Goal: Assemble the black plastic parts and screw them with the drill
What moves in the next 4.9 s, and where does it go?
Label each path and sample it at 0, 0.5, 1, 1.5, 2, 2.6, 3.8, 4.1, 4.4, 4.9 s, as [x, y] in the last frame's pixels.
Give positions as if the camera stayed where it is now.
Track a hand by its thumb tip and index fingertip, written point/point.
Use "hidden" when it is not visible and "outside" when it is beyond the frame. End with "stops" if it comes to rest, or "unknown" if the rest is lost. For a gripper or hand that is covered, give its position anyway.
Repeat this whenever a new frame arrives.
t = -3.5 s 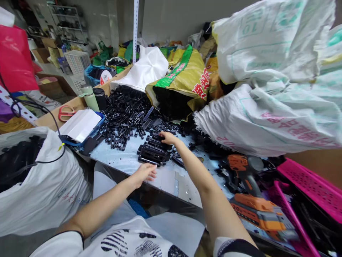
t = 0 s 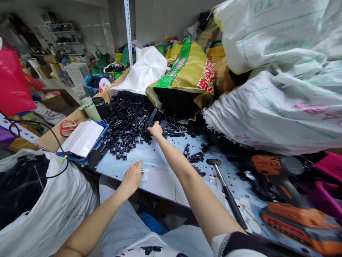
long black plastic housing: hidden [152, 125] [168, 159] [174, 183] [171, 183] [172, 177] [166, 179] stops
short black plastic link: [141, 170] [150, 176] [150, 175] [151, 174] [160, 175] [164, 172] [152, 179] stops
left hand: [141, 171]/[145, 166] [154, 179]/[155, 172] [150, 177]/[152, 174] [151, 175]/[153, 169] [162, 176]/[164, 168] [164, 175]/[168, 168] [156, 178]/[156, 171] stops
right hand: [149, 129]/[155, 124] [145, 128]/[152, 124] [168, 167]/[167, 161] [175, 186]/[177, 174] [171, 173]/[166, 165] [166, 181]/[166, 166] [189, 134]/[192, 132] [189, 115]/[192, 114] [196, 113]/[200, 117] [208, 139]/[208, 144]

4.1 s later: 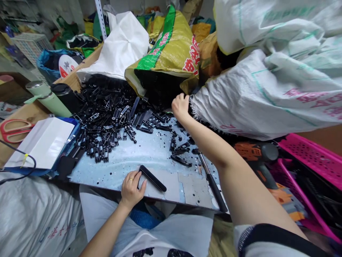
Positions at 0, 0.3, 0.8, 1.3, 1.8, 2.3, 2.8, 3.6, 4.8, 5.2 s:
long black plastic housing: [153, 178] [153, 179] [152, 179] [153, 176] [154, 179] [145, 182] [144, 182] [145, 182] [155, 179] [153, 180]
short black plastic link: [139, 182] [140, 181] [139, 180] hidden hidden hidden hidden hidden [147, 193] [143, 191]
forked black plastic arm: hidden hidden hidden [189, 180] [188, 189] [176, 192] [182, 195] [177, 187] [184, 198] [184, 198]
left hand: [144, 180]/[143, 172] [143, 180]/[143, 172] [143, 180]/[142, 173] [150, 179]/[153, 172] [153, 182]/[154, 176] [167, 195]/[161, 176] [163, 195]/[160, 176] [164, 187]/[160, 175] [141, 161]/[143, 160] [136, 176]/[138, 177]
right hand: [174, 103]/[177, 102] [182, 100]/[186, 104] [195, 130]/[195, 134] [187, 182]/[183, 189] [188, 186]/[182, 186] [171, 193]/[174, 188] [174, 194]/[175, 189] [172, 187]/[174, 182] [182, 131]/[180, 130] [171, 176]/[171, 176]

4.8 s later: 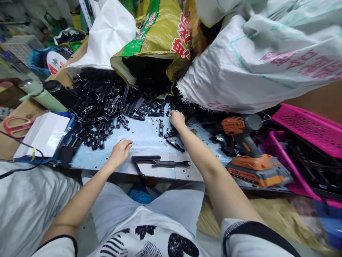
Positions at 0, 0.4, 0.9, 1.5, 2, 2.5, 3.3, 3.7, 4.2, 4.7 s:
long black plastic housing: [146, 158] [144, 159] [145, 159] [145, 159] [142, 160] [143, 161] [151, 164] [155, 161] [146, 181] [151, 223]
forked black plastic arm: [172, 164] [172, 164] [172, 164] [172, 164] [172, 164] [172, 164] [165, 176] [171, 169] [166, 187] [164, 229]
left hand: [131, 144]/[134, 143] [128, 156]/[130, 158] [134, 160]/[136, 152] [141, 166]/[137, 169] [137, 164]/[134, 167] [135, 164]/[132, 167] [145, 173]/[150, 164] [156, 171]/[154, 159] [150, 172]/[144, 174] [138, 220]/[157, 197]
right hand: [173, 114]/[171, 113] [158, 153]/[159, 154] [152, 162]/[149, 156] [134, 165]/[128, 157] [134, 161]/[128, 154] [133, 162]/[128, 153] [162, 176]/[170, 167] [166, 173]/[177, 168] [166, 197]/[173, 184] [162, 190]/[147, 171]

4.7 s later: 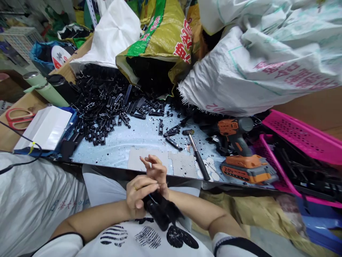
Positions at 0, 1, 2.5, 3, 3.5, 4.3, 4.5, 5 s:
long black plastic housing: [155, 208] [143, 126] stops
forked black plastic arm: [169, 211] [143, 131] stops
long black plastic housing: hidden hidden [155, 157] [149, 152] [152, 159] [140, 155] stops
short black plastic link: hidden [115, 114] [142, 153] [141, 153] hidden hidden hidden hidden
forked black plastic arm: hidden hidden hidden hidden [217, 140] [169, 160] [167, 161] [166, 162]
left hand: [143, 206]/[160, 186] [124, 114]/[121, 110] [144, 154]/[146, 145] [142, 153]/[145, 144] [147, 158]/[155, 154] [150, 157]/[152, 152] [151, 157]/[154, 151] [157, 165]/[154, 152]
right hand: [164, 181]/[151, 164] [133, 84]/[143, 80] [152, 149]/[146, 142] [145, 156]/[143, 144] [203, 138]/[209, 138] [161, 164]/[165, 157] [161, 166]/[163, 162] [160, 165]/[164, 162]

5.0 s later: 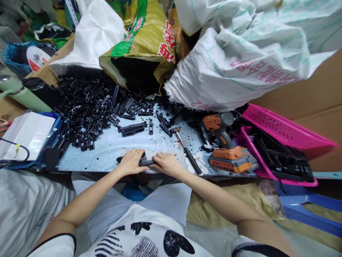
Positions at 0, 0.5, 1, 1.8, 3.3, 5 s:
long black plastic housing: [130, 158] [128, 159] [131, 157] [140, 158] [141, 157] [149, 202]
forked black plastic arm: [157, 161] [153, 158] [155, 160] [164, 161] [164, 161] [170, 203]
left hand: [148, 165]/[145, 153] [146, 165]/[143, 154] [150, 169]/[147, 156] [145, 108]/[146, 105] [126, 150]/[126, 145] [144, 188]/[146, 188]
right hand: [151, 165]/[155, 161] [150, 161]/[153, 157] [155, 162]/[157, 158] [159, 114]/[157, 111] [157, 157]/[155, 160] [169, 206]/[169, 189]

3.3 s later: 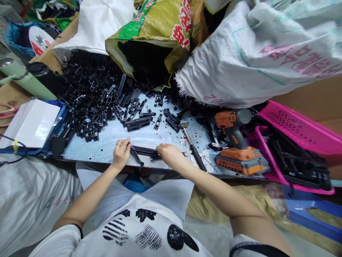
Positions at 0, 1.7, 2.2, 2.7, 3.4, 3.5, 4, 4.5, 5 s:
long black plastic housing: [145, 151] [152, 196] [141, 143] [139, 126] [136, 127] stops
forked black plastic arm: [167, 156] [173, 200] [145, 148] [139, 130] [136, 131] stops
long black plastic housing: hidden hidden hidden hidden [136, 95] [137, 95] [140, 99] [155, 151] [150, 153]
left hand: [130, 143]/[131, 138] [149, 184]/[149, 183] [151, 154]/[150, 141] [138, 122]/[135, 114] [136, 146]/[139, 139] [135, 147]/[138, 141] [136, 150]/[135, 145] [135, 145]/[136, 140] [139, 149]/[140, 141]
right hand: [162, 152]/[159, 155] [173, 203]/[173, 185] [151, 119]/[150, 116] unknown

